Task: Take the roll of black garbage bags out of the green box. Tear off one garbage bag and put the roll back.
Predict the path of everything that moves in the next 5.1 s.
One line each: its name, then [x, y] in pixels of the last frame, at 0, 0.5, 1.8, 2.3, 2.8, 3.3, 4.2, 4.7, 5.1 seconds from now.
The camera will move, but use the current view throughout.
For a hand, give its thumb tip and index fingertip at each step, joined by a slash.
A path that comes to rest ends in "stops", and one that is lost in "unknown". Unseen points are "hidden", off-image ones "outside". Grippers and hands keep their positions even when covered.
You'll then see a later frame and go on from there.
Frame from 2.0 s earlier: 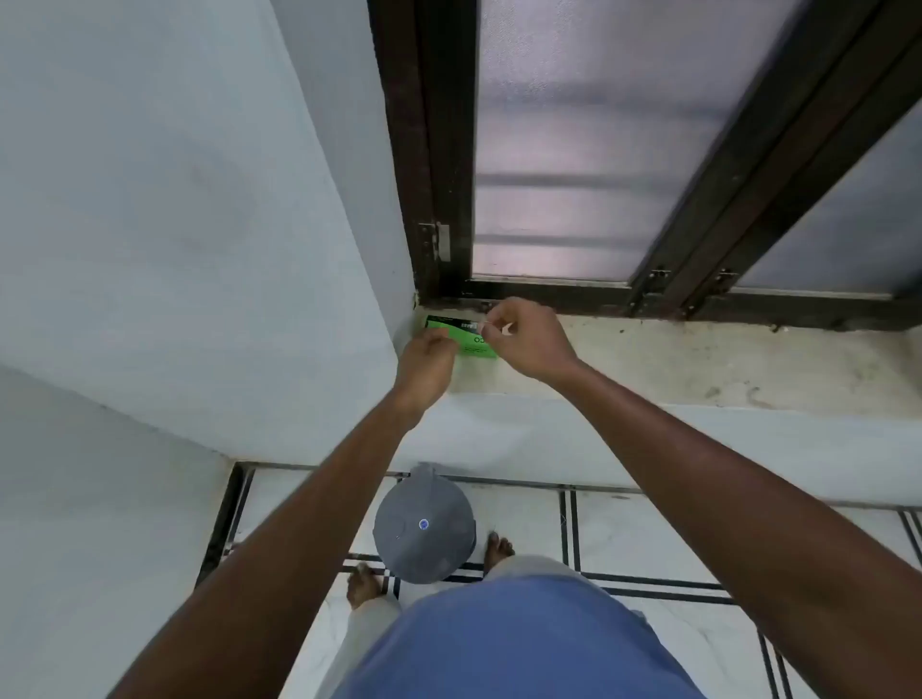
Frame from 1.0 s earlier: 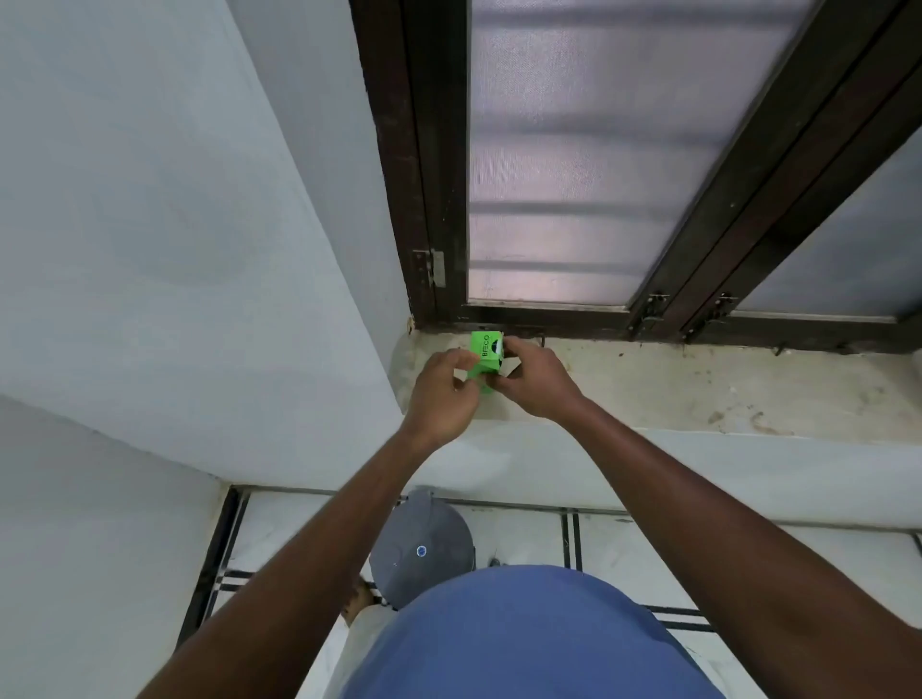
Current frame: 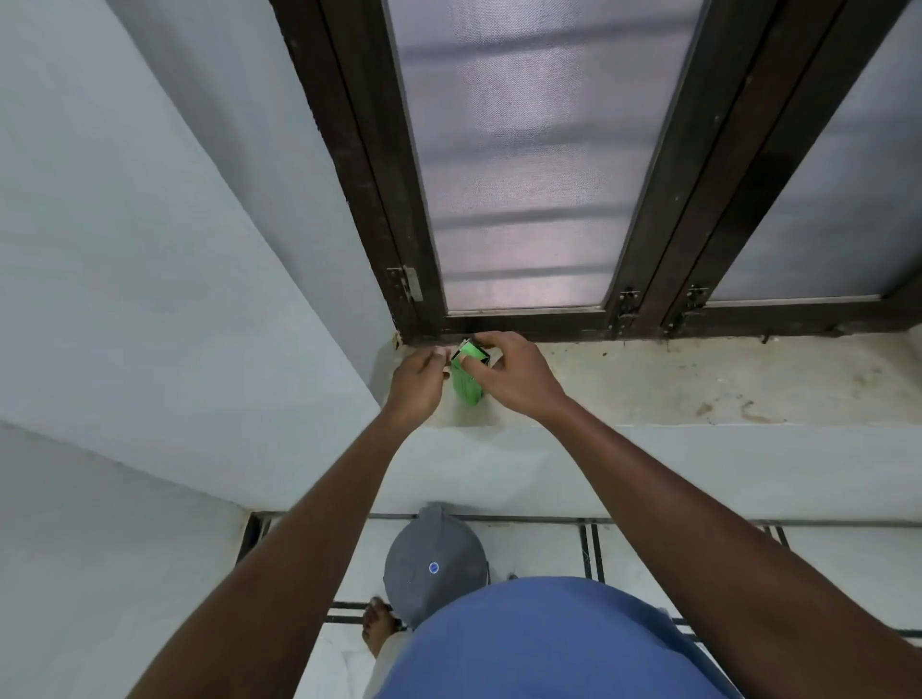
green cardboard box: [468, 372] [470, 366] [478, 369] [485, 364] [505, 352] [497, 351] stops
roll of black garbage bags: hidden hidden [476, 367] [480, 362] [449, 324] [447, 325] [441, 359] [407, 366] [422, 355]
left hand: [439, 350]/[454, 354] [471, 358]/[463, 345] [485, 366]/[473, 357] [480, 377]/[468, 360] [455, 321]/[447, 305] [439, 280]/[434, 300] [469, 362]/[453, 339] [436, 348]/[451, 350] [431, 332]/[451, 329]
right hand: [459, 357]/[474, 337] [482, 331]/[480, 343] [476, 381]/[478, 350] [469, 389]/[478, 355] [504, 385]/[508, 347] [450, 337]/[451, 319] [477, 323]/[497, 284] [458, 339]/[484, 346] [461, 326]/[469, 302]

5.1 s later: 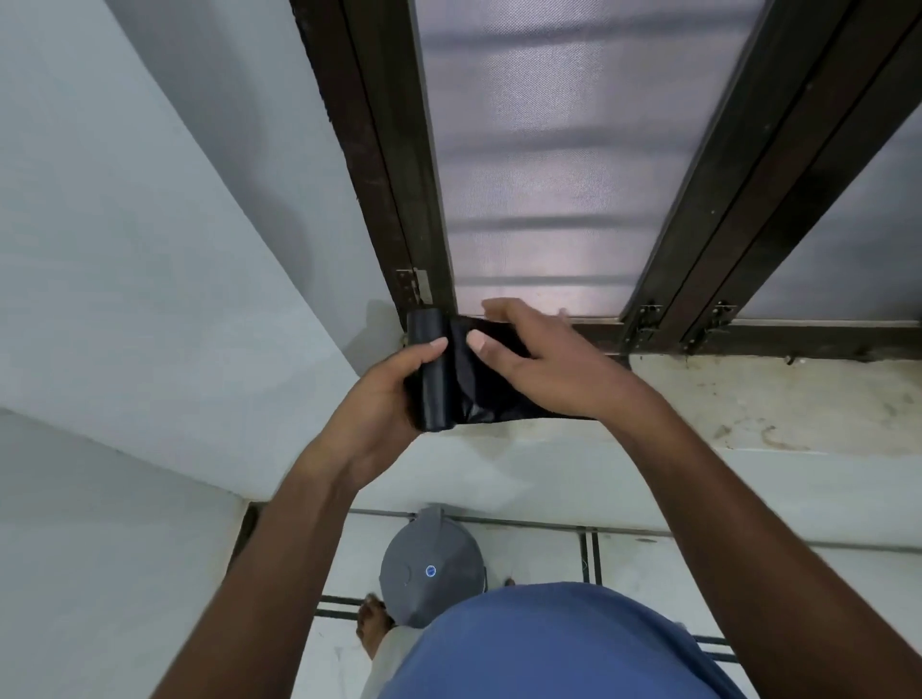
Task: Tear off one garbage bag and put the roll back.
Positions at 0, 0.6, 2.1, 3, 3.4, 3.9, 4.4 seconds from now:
roll of black garbage bags: [431, 369] [432, 372] [422, 366] [436, 372] [446, 362] [449, 348] [454, 345]
single black garbage bag: [516, 383] [553, 388] [687, 398] [570, 395] [629, 392] [633, 405] [607, 398]
left hand: [441, 346]/[462, 342] [430, 336]/[453, 342] [432, 338]/[456, 340] [448, 355]/[455, 344] [462, 346]/[467, 335] [462, 332]/[468, 325] [469, 330]/[471, 323]
right hand: [473, 340]/[483, 313] [484, 357]/[479, 311] [470, 368]/[490, 349] [475, 353]/[502, 370] [484, 346]/[496, 364] [483, 320]/[488, 357] [489, 316]/[488, 342]

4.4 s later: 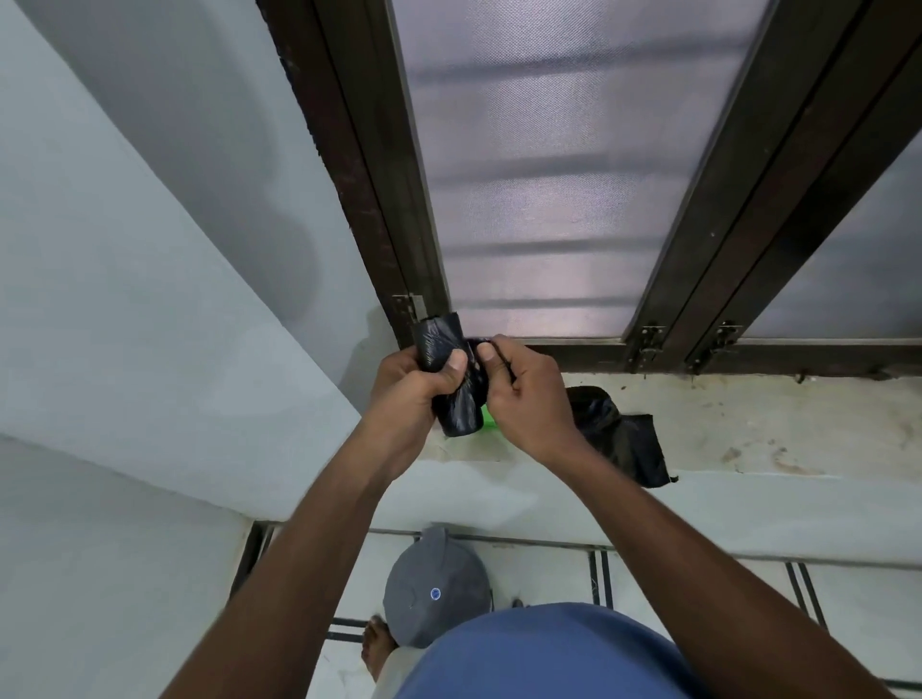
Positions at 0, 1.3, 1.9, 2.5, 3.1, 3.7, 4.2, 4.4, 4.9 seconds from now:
roll of black garbage bags: [449, 375] [415, 405] [426, 405] [420, 412] [432, 402] [424, 408] [430, 408] [430, 403] [427, 413]
single black garbage bag: [608, 429] [596, 414] [616, 420] [610, 421] [618, 445] [615, 451] [617, 451] [616, 442] [620, 452]
left hand: [464, 360]/[467, 351] [431, 393]/[442, 377] [439, 394]/[449, 373] [440, 393]/[441, 380] [450, 383]/[450, 370] [442, 386]/[439, 378] [447, 386]/[438, 379] [447, 381]/[438, 371] [457, 400]/[452, 391]
right hand: [484, 345]/[484, 371] [462, 357]/[465, 379] [483, 350]/[485, 365] [472, 381]/[480, 409] [477, 385]/[503, 420] [466, 381]/[481, 406] [473, 380]/[488, 405] [487, 381]/[492, 399] [479, 402]/[487, 431]

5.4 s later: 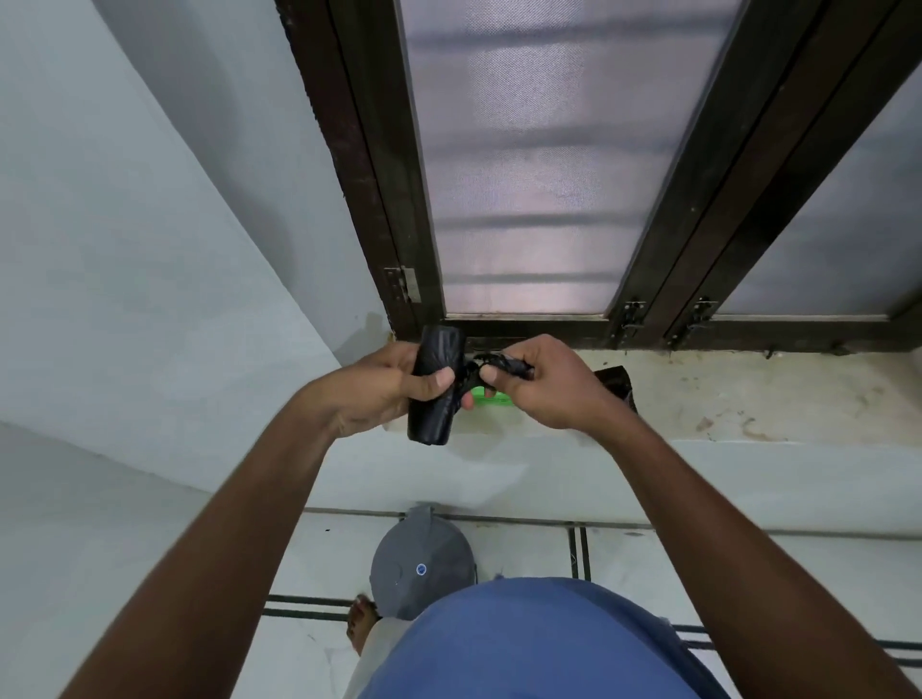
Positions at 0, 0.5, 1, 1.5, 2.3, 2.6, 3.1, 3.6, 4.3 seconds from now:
green cardboard box: [491, 396] [491, 396] [491, 396] [491, 396] [474, 390] [468, 387] [446, 368] [450, 394] [464, 364]
roll of black garbage bags: [435, 385] [364, 390] [468, 350] [534, 344] [496, 387] [442, 416] [398, 411] [426, 363] [464, 344]
single black garbage bag: [612, 386] [658, 433] [620, 410] [595, 352] [615, 386] stops
left hand: [459, 380]/[467, 374] [390, 384]/[407, 371] [481, 339]/[482, 324] [527, 349]/[517, 330] [499, 405]/[486, 366] [448, 419]/[439, 410] [398, 418]/[391, 407] [430, 366]/[417, 347] [422, 357]/[426, 354]
right hand: [480, 370]/[492, 397] [628, 301]/[618, 327] [588, 308]/[576, 295] [596, 367]/[617, 315] [511, 381]/[519, 357] [472, 367]/[480, 355] [448, 384]/[430, 320] [450, 393]/[449, 346] [454, 369]/[492, 321]

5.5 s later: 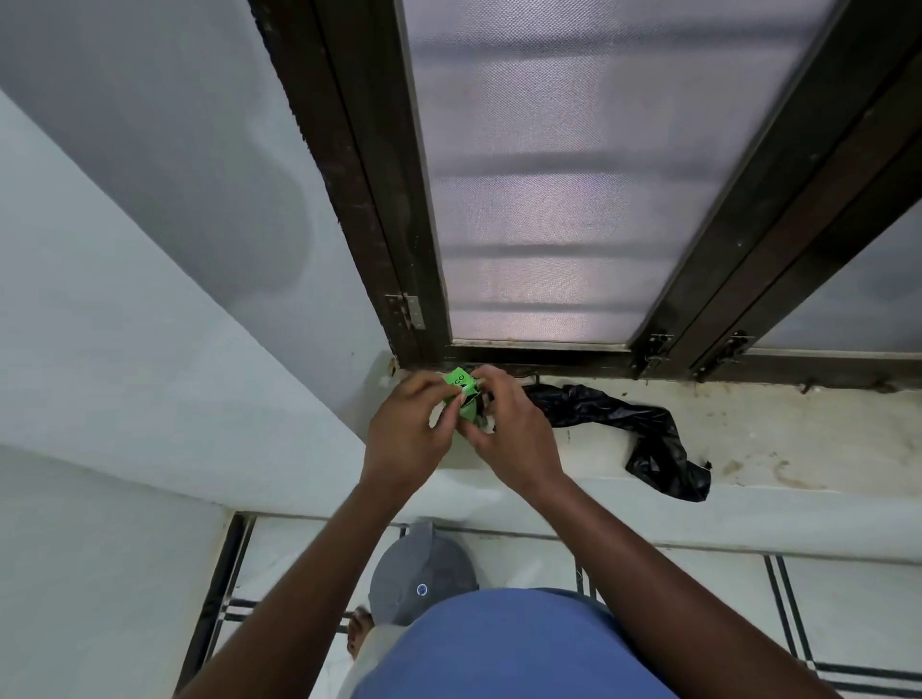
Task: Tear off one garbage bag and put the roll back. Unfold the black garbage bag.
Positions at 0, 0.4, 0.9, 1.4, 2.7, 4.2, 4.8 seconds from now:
green cardboard box: [465, 392] [465, 391] [459, 394] [450, 407] stops
single black garbage bag: [637, 421] [637, 421] [637, 421] [637, 421] [463, 500] outside outside
left hand: [456, 401]/[456, 388] [464, 412]/[463, 400] [421, 403]/[413, 395] [530, 442]/[542, 431] [417, 520]/[428, 529] outside outside
right hand: [454, 418]/[475, 376] [462, 416]/[475, 373] [468, 421]/[484, 377] [548, 421]/[543, 421] [453, 519]/[476, 496] outside outside

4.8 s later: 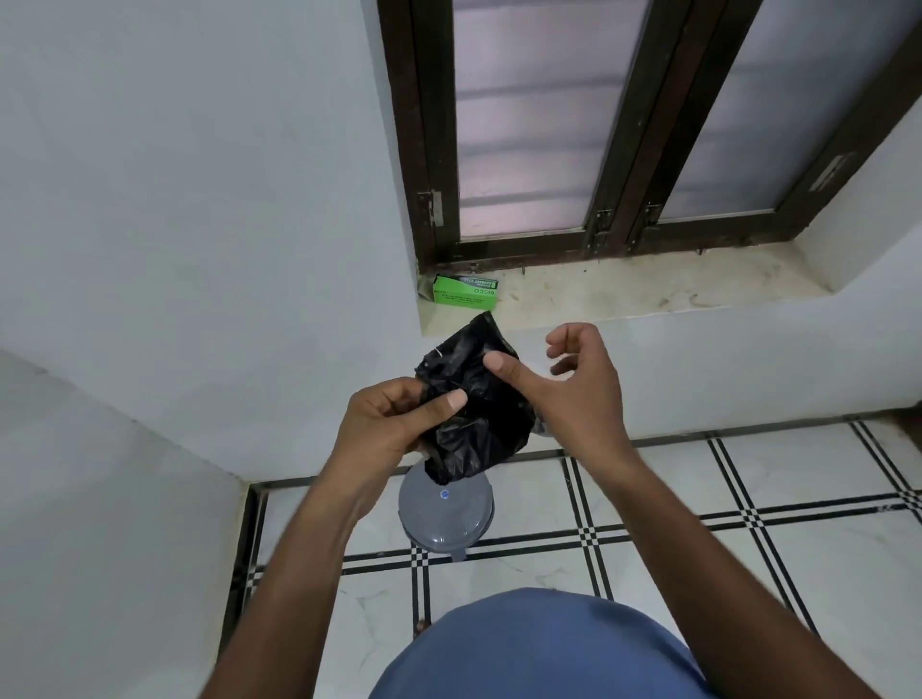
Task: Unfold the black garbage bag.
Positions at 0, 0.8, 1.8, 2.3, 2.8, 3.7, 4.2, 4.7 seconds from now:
single black garbage bag: [473, 399] [513, 361] [536, 389] [532, 391] [534, 443] [528, 414] [550, 445] [505, 426]
left hand: [457, 398]/[447, 407] [472, 355]/[465, 386] [452, 358]/[461, 372] [471, 386]/[443, 417] [509, 406]/[474, 366] [489, 367]/[488, 353] [441, 404]/[453, 406] [447, 427]/[435, 423]
right hand: [497, 349]/[544, 349] [553, 349]/[548, 363] [587, 327]/[565, 365] [616, 353]/[613, 335] [522, 388]/[518, 361] [527, 382]/[531, 359] [603, 438]/[611, 437] [590, 366]/[616, 398]

